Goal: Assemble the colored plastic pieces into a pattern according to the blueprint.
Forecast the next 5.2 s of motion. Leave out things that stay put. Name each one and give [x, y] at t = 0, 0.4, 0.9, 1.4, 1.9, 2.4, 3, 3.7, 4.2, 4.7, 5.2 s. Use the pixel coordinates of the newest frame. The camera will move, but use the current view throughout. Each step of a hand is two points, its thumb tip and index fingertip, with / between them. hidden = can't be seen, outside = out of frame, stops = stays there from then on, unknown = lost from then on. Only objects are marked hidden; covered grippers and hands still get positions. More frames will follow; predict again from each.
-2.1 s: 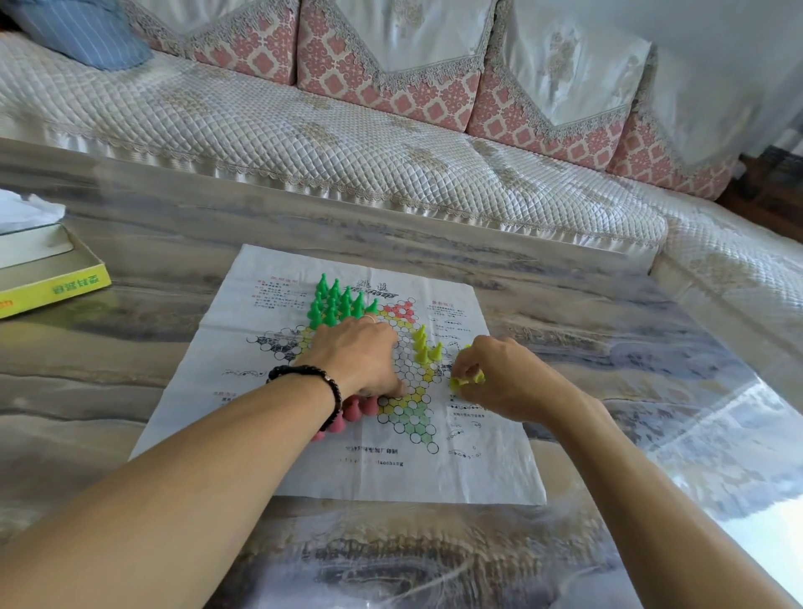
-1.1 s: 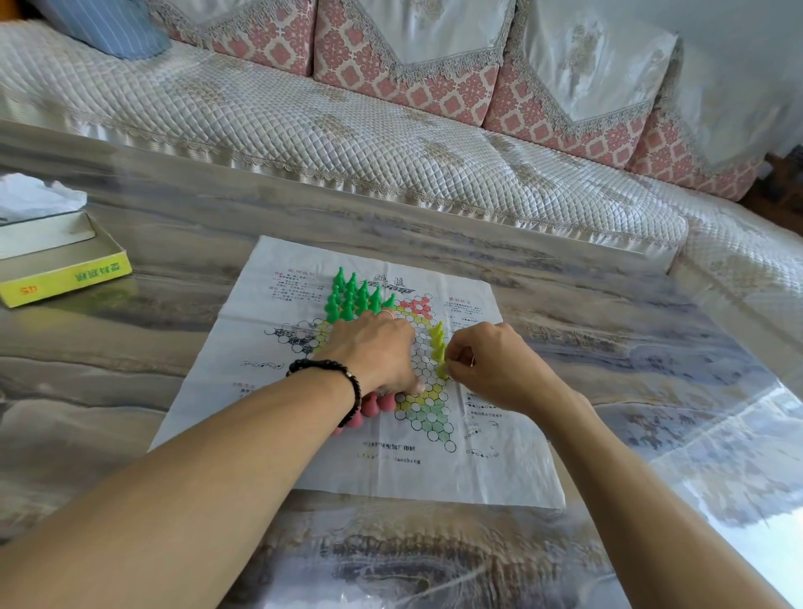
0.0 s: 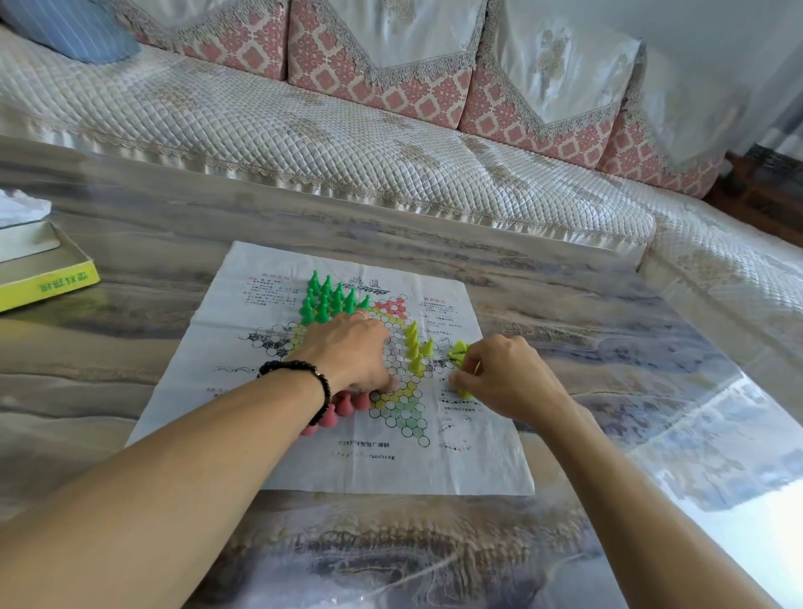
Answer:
yellow-green plastic peg: [463, 389] [465, 366] [420, 376] stops
yellow-green plastic peg: hidden hidden hidden hidden [461, 357] [446, 347] [428, 334] stops
yellow-green plastic peg: hidden hidden hidden hidden hidden [452, 372] [452, 372] [452, 371] [451, 350] [429, 363] [426, 362]
right hand: [453, 372]/[468, 383] [454, 363]/[444, 370] [421, 367]/[422, 370] [427, 359]/[425, 358] [462, 341]/[448, 331] [445, 315]/[445, 317] [435, 330]/[422, 331] [448, 366]/[458, 371] [447, 344]/[445, 347] [433, 354]/[430, 355] [482, 337]/[470, 336]

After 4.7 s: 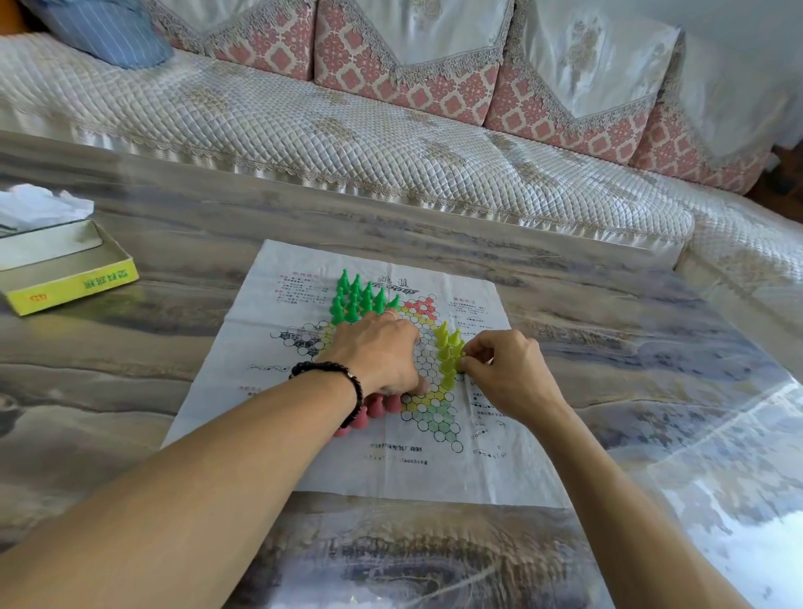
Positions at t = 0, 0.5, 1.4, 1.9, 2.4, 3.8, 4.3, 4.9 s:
yellow-green plastic peg: hidden [504, 361] [474, 361] [461, 376] stops
yellow-green plastic peg: hidden hidden hidden hidden [516, 374] [469, 346] stops
right hand: [465, 355]/[462, 357] [516, 339]/[504, 338] [477, 356]/[476, 359] [465, 367]/[463, 362] [527, 378]/[522, 389] [472, 338]/[469, 341] [510, 335]/[502, 329] [504, 351]/[504, 351]

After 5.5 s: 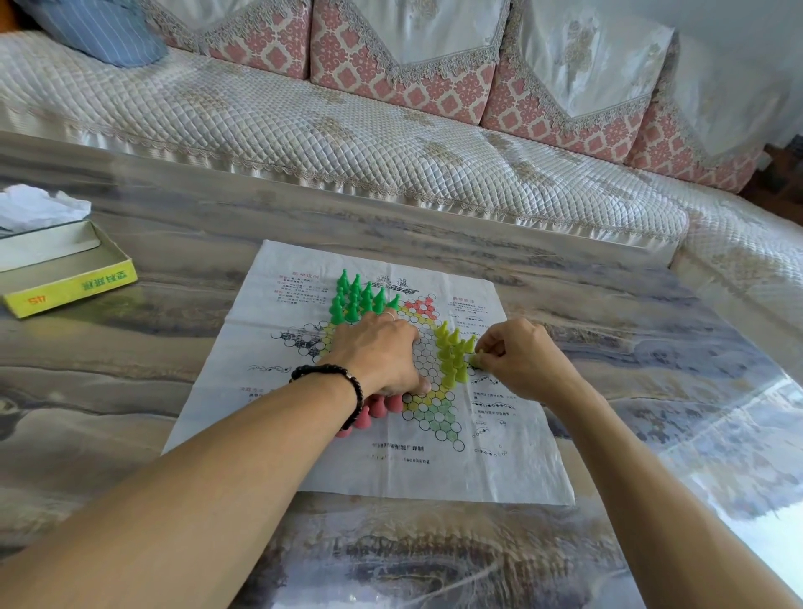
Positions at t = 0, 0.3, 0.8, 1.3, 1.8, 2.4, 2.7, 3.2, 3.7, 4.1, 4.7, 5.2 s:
yellow-green plastic peg: hidden hidden [512, 357] [514, 355] [475, 358] [474, 369] [474, 369] [474, 369] hidden hidden hidden hidden
yellow-green plastic peg: hidden hidden hidden hidden hidden hidden [527, 370] [521, 361] [484, 354] [483, 352] [483, 352] hidden
yellow-green plastic peg: hidden hidden hidden [556, 411] [556, 411] [556, 411] [556, 411] [556, 411] [533, 391] [522, 381] [511, 371] [486, 368]
right hand: [476, 354]/[475, 356] [471, 353]/[470, 353] [512, 364]/[507, 355] [513, 362]/[504, 341] [483, 354]/[481, 353] [487, 356]/[486, 350] [546, 359]/[530, 361] [516, 361]/[514, 358] [484, 347]/[480, 346] [512, 342]/[503, 330] [517, 366]/[508, 350] [485, 362]/[492, 340]

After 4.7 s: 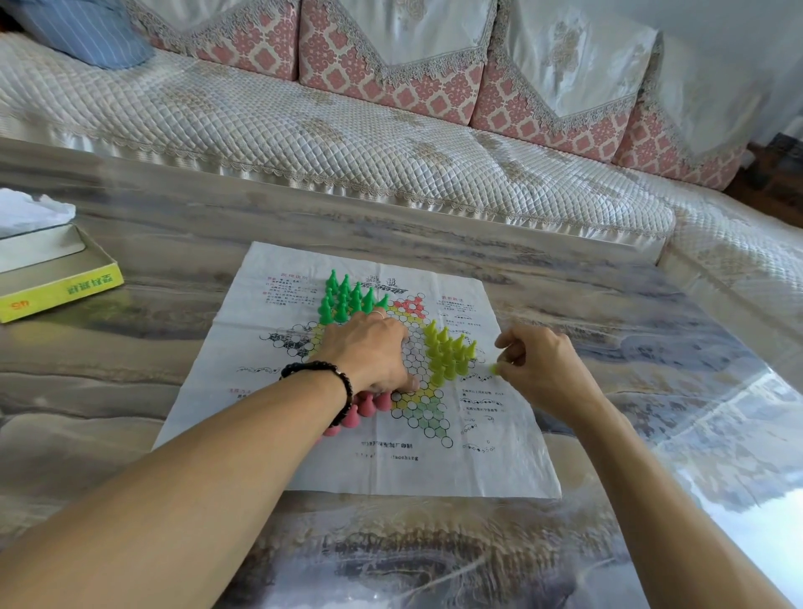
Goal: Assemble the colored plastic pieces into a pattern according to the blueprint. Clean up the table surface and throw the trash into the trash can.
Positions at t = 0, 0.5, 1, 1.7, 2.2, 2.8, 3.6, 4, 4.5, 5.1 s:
yellow-green plastic peg: [497, 368] [473, 365] [473, 362] [473, 362] hidden hidden hidden hidden hidden hidden
yellow-green plastic peg: [523, 378] [523, 378] [523, 378] [508, 356] [486, 357] [481, 356] [481, 356] hidden hidden hidden
left hand: [424, 383]/[406, 332] [424, 382]/[403, 338] [425, 382]/[403, 340] [423, 383]/[397, 346] [422, 385]/[395, 345] [424, 351]/[396, 331] outside outside outside outside
right hand: [504, 363]/[496, 347] [473, 359]/[480, 338] [532, 364]/[529, 379] [501, 349]/[495, 342] [492, 357]/[480, 351] [485, 337]/[489, 312] [99, 347]/[118, 307] outside outside outside

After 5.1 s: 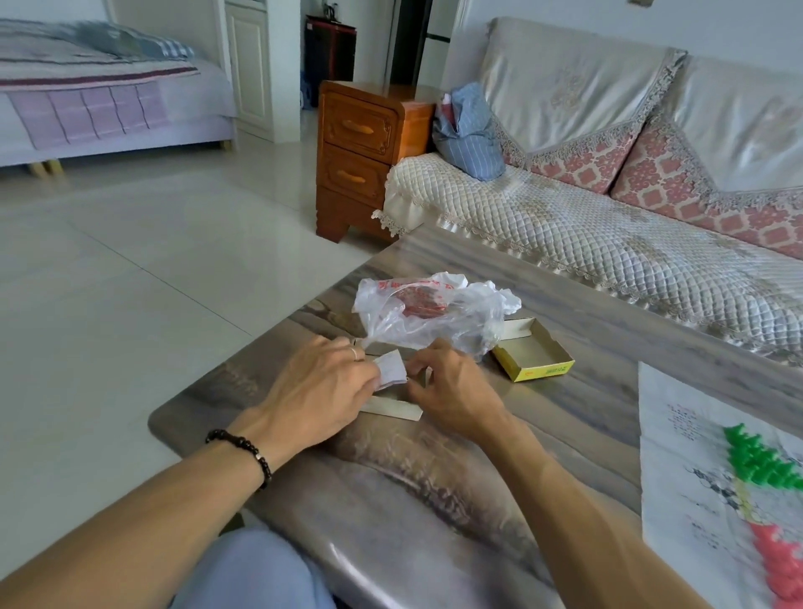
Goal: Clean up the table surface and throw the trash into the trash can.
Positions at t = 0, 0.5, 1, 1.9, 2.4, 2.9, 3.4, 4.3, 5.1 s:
yellow printed box lid: [531, 350] [537, 349] [555, 373] [462, 395] [466, 407] [486, 412] [490, 421] [323, 393] [298, 351]
gray cardboard box base: [383, 399] [449, 397] [465, 428] [465, 428] [465, 445] [491, 452] [499, 465] hidden hidden
small white paper slip: [388, 369] [463, 408] [463, 408] hidden hidden hidden hidden hidden hidden
left hand: [379, 376]/[365, 390] [449, 414]/[426, 423] [535, 367]/[515, 311] [468, 359]/[431, 368] [461, 377]/[456, 374] [479, 375]/[458, 393] [482, 380]/[459, 384] [297, 413]/[319, 355] [350, 328]/[346, 280]
right hand: [406, 376]/[408, 374] [527, 382]/[531, 390] [619, 358]/[614, 378] [490, 364]/[486, 378] [476, 357]/[478, 367] [490, 354]/[499, 386] [496, 361]/[514, 405] [354, 384]/[363, 380] [409, 334]/[416, 313]

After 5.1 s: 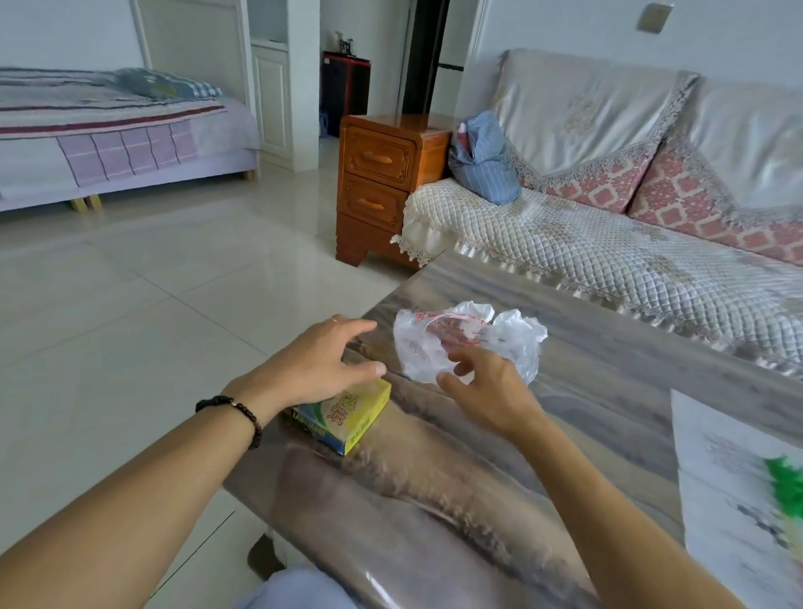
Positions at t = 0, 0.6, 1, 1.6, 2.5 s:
translucent plastic bag with red print: [462, 344] [471, 356] [493, 367] outside hidden
crumpled white tissue: [519, 328] [469, 311] [512, 330] outside hidden
left hand: [386, 366]/[379, 318] [488, 382]/[463, 341] [461, 356]/[464, 350] outside unknown
right hand: [442, 370]/[446, 348] [477, 295]/[489, 301] [516, 331]/[518, 330] outside unknown

